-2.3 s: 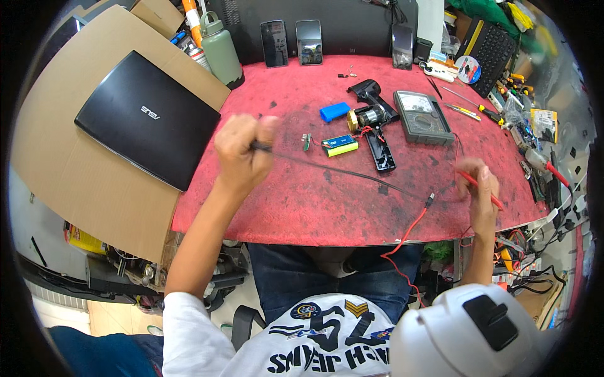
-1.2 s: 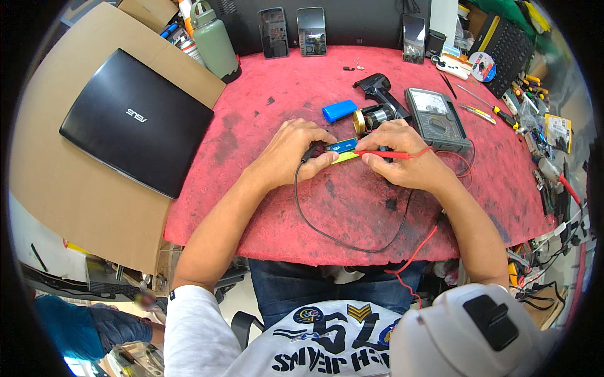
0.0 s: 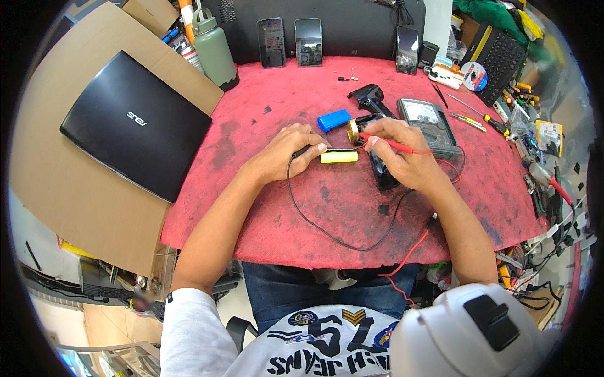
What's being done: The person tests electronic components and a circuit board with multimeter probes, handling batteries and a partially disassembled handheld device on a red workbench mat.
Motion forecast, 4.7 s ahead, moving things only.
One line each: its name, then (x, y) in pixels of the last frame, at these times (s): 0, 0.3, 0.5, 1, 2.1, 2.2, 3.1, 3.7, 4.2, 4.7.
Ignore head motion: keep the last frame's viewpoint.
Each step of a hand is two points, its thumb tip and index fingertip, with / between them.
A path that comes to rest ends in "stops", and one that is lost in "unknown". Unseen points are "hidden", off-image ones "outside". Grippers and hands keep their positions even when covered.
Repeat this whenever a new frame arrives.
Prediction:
red multimeter probe: (389, 143) (387, 144) (387, 146) (388, 151) (390, 151) (389, 151) (397, 137) (360, 126) (349, 144) (290, 112)
black multimeter probe: (304, 150) (306, 150) (306, 151) (307, 151) (294, 134) (295, 132) (296, 115) (320, 96) (427, 116) (445, 133)
left hand: (324, 150)/(325, 149) (324, 150)/(325, 150) (324, 150)/(325, 149) (323, 152)/(326, 148) (317, 134)/(318, 129) (319, 136)/(318, 133) (315, 129)/(314, 137) (339, 119)/(338, 130) (346, 153)/(333, 147) (308, 110)/(314, 120)
right hand: (373, 141)/(369, 135) (374, 143)/(368, 135) (374, 146)/(365, 137) (370, 153)/(368, 144) (373, 156)/(375, 148) (373, 156)/(374, 148) (375, 141)/(376, 136) (338, 163)/(355, 165) (404, 112)/(399, 131) (437, 127)/(411, 125)

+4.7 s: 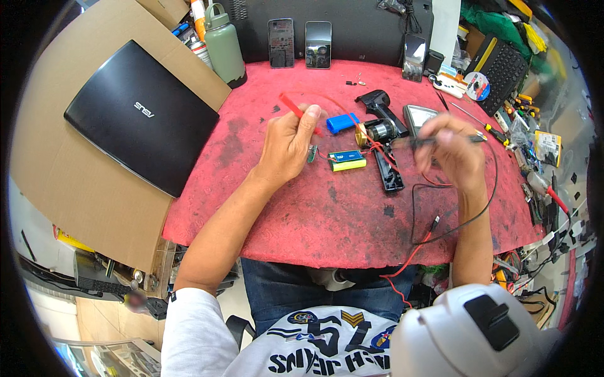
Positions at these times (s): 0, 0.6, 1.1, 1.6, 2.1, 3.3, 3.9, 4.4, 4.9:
red multimeter probe: (299, 113) (311, 128) (309, 135) (306, 135) (309, 133) (310, 134) (306, 130) (312, 129) (313, 134)
black multimeter probe: (449, 139) (402, 151) (382, 169) (463, 124) (443, 130) (388, 165) stops
left hand: (317, 112)/(322, 122) (325, 145)/(319, 149) (321, 149)/(321, 152) (320, 149)/(320, 152) (321, 148)/(321, 150) (320, 149)/(320, 151) (320, 145)/(318, 149) (323, 147)/(323, 151) (324, 149)/(324, 150)
right hand: (442, 134)/(417, 131) (386, 160)/(383, 151) (370, 171)/(373, 161) (459, 101)/(439, 111) (430, 135)/(428, 136) (371, 166)/(371, 158) stops

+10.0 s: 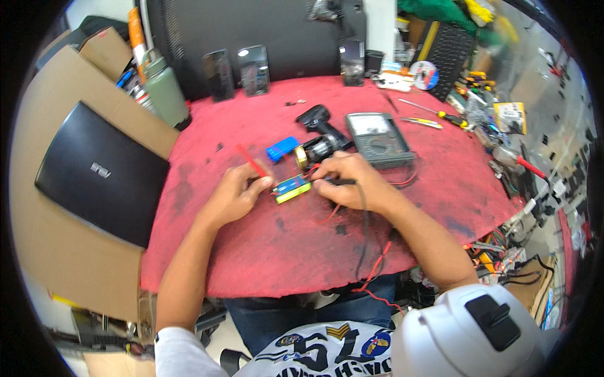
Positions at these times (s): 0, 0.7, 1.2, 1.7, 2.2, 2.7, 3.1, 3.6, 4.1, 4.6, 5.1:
red multimeter probe: (255, 165) (271, 155) (282, 162) (287, 161) (277, 161) (273, 162) (293, 130) (359, 144) (439, 108) (435, 109) (432, 109)
black multimeter probe: (336, 182) (320, 201) (314, 217) (312, 224) (306, 224) (303, 225) (345, 179) (372, 155) (446, 111) (443, 110) (440, 111)
left hand: (268, 179)/(269, 180) (287, 169)/(285, 173) (294, 174)/(293, 176) (298, 172)/(296, 175) (291, 172)/(290, 174) (289, 172)/(287, 175) (292, 159)/(282, 162) (315, 202)/(304, 168) (282, 192)/(286, 168) stops
right hand: (318, 187)/(318, 178) (300, 204)/(300, 195) (297, 213)/(300, 205) (295, 218)/(297, 210) (291, 218)/(296, 211) (289, 219)/(291, 211) (330, 164)/(317, 160) (369, 122)/(343, 138) (452, 89)/(435, 92) (446, 90)/(427, 93) (444, 89)/(425, 93)

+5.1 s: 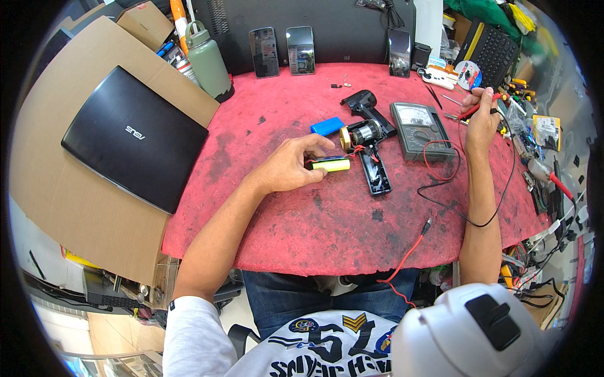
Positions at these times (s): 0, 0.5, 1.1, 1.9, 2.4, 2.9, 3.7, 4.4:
left hand: (319, 175)/(327, 150) (320, 172)/(325, 150) (323, 163)/(322, 152) (320, 165)/(323, 150) (320, 172)/(327, 152) (320, 173)/(326, 155) (320, 172)/(326, 154) (315, 173)/(323, 149)

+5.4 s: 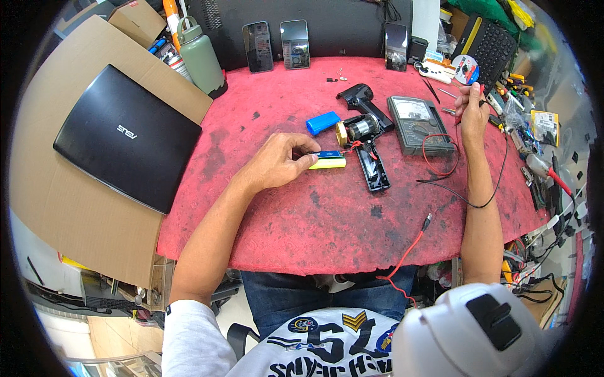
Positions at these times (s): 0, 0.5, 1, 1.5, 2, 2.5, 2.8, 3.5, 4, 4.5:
red multimeter probe: (468, 107) (468, 106) (465, 106) (458, 103) (340, 189) (352, 188) (344, 183) (334, 183) (414, 174) (476, 166)
black multimeter probe: (475, 107) (475, 106) (474, 106) (468, 119) (351, 224) (353, 219) (350, 222) (330, 206) (413, 171) (476, 140)
yellow battery pack with blue circuit board: (327, 159) (327, 158) (327, 159) (326, 160) (330, 158) (332, 159) (326, 159) (314, 150) (311, 152) (335, 160)
left hand: (313, 160)/(314, 152) (310, 154)/(313, 149) (310, 158)/(313, 151) (314, 174)/(315, 152) (318, 172)/(319, 145) (320, 173)/(320, 147) (316, 174)/(316, 149) (300, 157)/(297, 147) (302, 151)/(298, 148) (336, 164)/(331, 153)
right hand: (476, 83)/(459, 89) (477, 84)/(458, 92) (476, 84)/(456, 95) (448, 94)/(437, 91) (336, 212)/(335, 198) (342, 203)/(343, 194) (336, 207)/(340, 197) (319, 201)/(332, 197) (328, 197)/(331, 190) (460, 139)/(470, 147)

